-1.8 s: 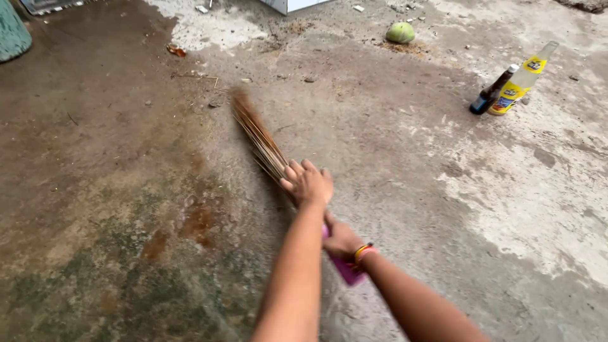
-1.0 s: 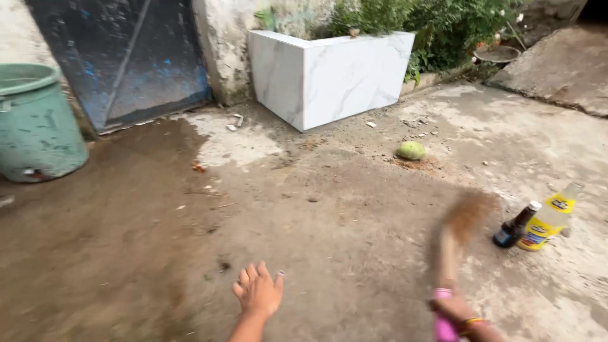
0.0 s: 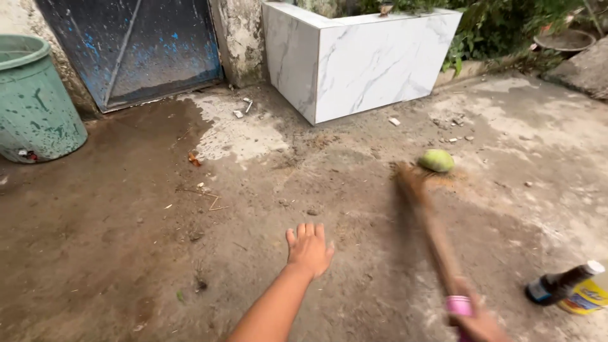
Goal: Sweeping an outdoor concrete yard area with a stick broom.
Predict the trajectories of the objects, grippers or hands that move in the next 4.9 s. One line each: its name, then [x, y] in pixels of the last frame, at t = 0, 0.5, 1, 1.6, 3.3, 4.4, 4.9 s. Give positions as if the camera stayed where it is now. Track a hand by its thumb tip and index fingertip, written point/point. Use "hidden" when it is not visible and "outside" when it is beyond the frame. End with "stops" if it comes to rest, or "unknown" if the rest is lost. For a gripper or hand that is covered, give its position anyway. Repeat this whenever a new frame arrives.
stick broom with pink handle: [439, 252] [387, 250] [337, 254] [341, 262] [254, 207] [445, 193] [357, 193]
left hand: [335, 251]/[322, 229] [306, 234]/[291, 222] [291, 232]/[276, 222] [302, 226]/[287, 219] [254, 228]/[240, 219] [317, 210]/[302, 204] [307, 193]/[295, 187]
right hand: [451, 316]/[464, 279] [378, 310]/[400, 275] [339, 324]/[354, 277] [346, 327]/[357, 280] [268, 301]/[280, 270] [450, 218]/[452, 207] unknown

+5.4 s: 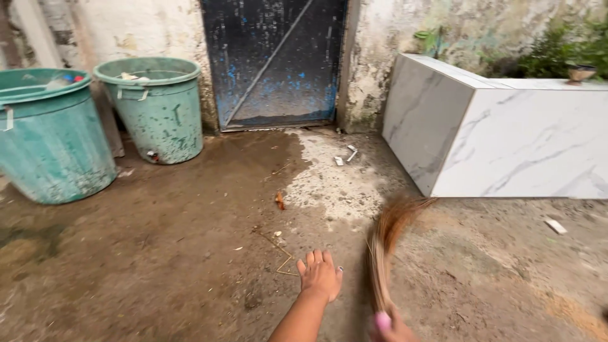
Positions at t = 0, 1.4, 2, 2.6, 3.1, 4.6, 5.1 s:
stick broom with pink handle: [380, 271] hidden [335, 255] outside [321, 293] [177, 322] [248, 242]
left hand: [340, 270]/[326, 255] [295, 263]/[280, 246] [258, 272]/[243, 253] [220, 303]/[204, 287] [232, 321]/[217, 304] [122, 312]/[108, 293] [118, 276]/[102, 260]

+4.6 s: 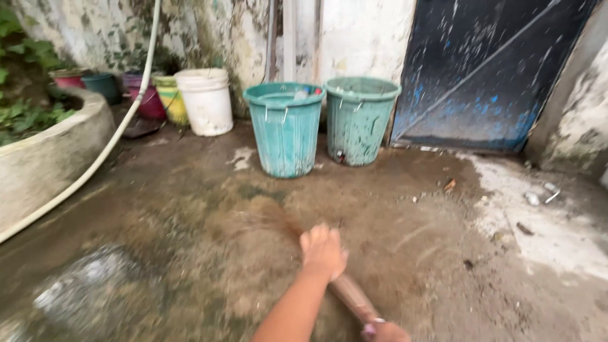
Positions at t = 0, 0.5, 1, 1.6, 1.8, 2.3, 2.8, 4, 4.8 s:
stick broom with pink handle: [340, 283] [431, 237] [408, 261] [415, 211] [374, 240] [441, 206] [490, 200] [511, 218] [516, 229]
left hand: [346, 250]/[334, 233] [339, 224]/[326, 210] [374, 241]/[361, 226] [382, 210]/[368, 197] [371, 205]/[358, 198] [391, 164]/[376, 158] [441, 202]/[425, 196] [451, 218]/[435, 213] [467, 219]/[452, 212]
right hand: [363, 312]/[376, 335] [458, 280]/[457, 266] [478, 312]/[474, 295] [448, 245]/[449, 250] [424, 250]/[423, 249] [482, 237]/[473, 226] [524, 228]/[512, 213] [571, 254]/[555, 238] [522, 272]/[530, 257]

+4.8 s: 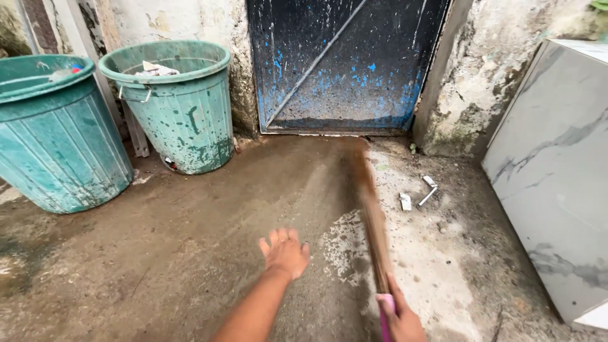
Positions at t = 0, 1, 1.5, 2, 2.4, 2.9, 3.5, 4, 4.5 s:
stick broom with pink handle: [376, 239] [413, 250] [400, 230] [416, 222] [427, 217] [332, 240] [378, 199] [412, 231] [449, 217]
left hand: [306, 246]/[293, 236] [315, 251]/[303, 240] [326, 246]/[312, 231] [328, 242]/[317, 224] [333, 248]/[321, 229] [324, 239]/[313, 222] [319, 241]/[308, 227] [331, 239]/[320, 226] [341, 241]/[329, 229]
right hand: [379, 299]/[390, 276] [376, 291]/[402, 269] [412, 294]/[421, 251] unknown

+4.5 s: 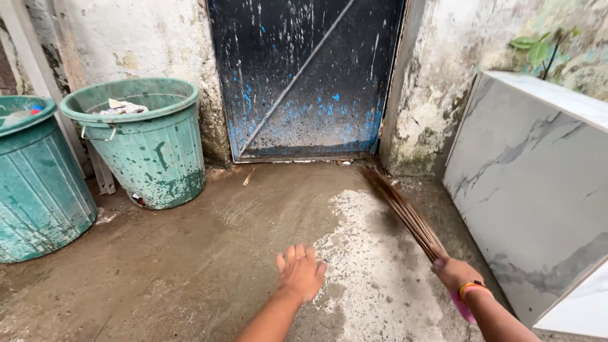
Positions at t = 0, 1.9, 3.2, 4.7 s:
stick broom with pink handle: [421, 233] [473, 280] hidden hidden
left hand: [323, 264]/[310, 252] [317, 272]/[302, 251] outside outside
right hand: [430, 263]/[433, 254] outside/[499, 322] outside outside

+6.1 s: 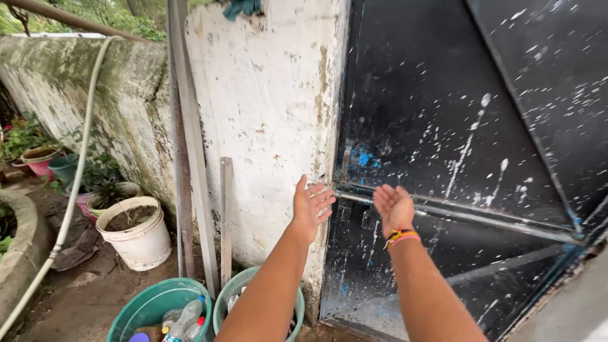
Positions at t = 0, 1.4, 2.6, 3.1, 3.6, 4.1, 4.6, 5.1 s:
black metal door with blue paint flecks: [465, 161] [407, 166] [401, 85] [356, 155] [364, 135] [344, 155] [334, 165] [345, 171]
left hand: [303, 177]/[323, 185] [326, 153]/[324, 161] [345, 101]/[339, 109] [341, 128]/[336, 133] [339, 140]/[333, 147] [341, 134]/[337, 136] [332, 131]/[329, 141] [341, 137]/[340, 142]
right hand: [400, 187]/[383, 185] [346, 151]/[346, 159] [351, 165]/[348, 177] [343, 161]/[338, 178] [342, 172]/[336, 188] [342, 167]/[336, 186] [332, 161]/[324, 173] [343, 163]/[335, 177]

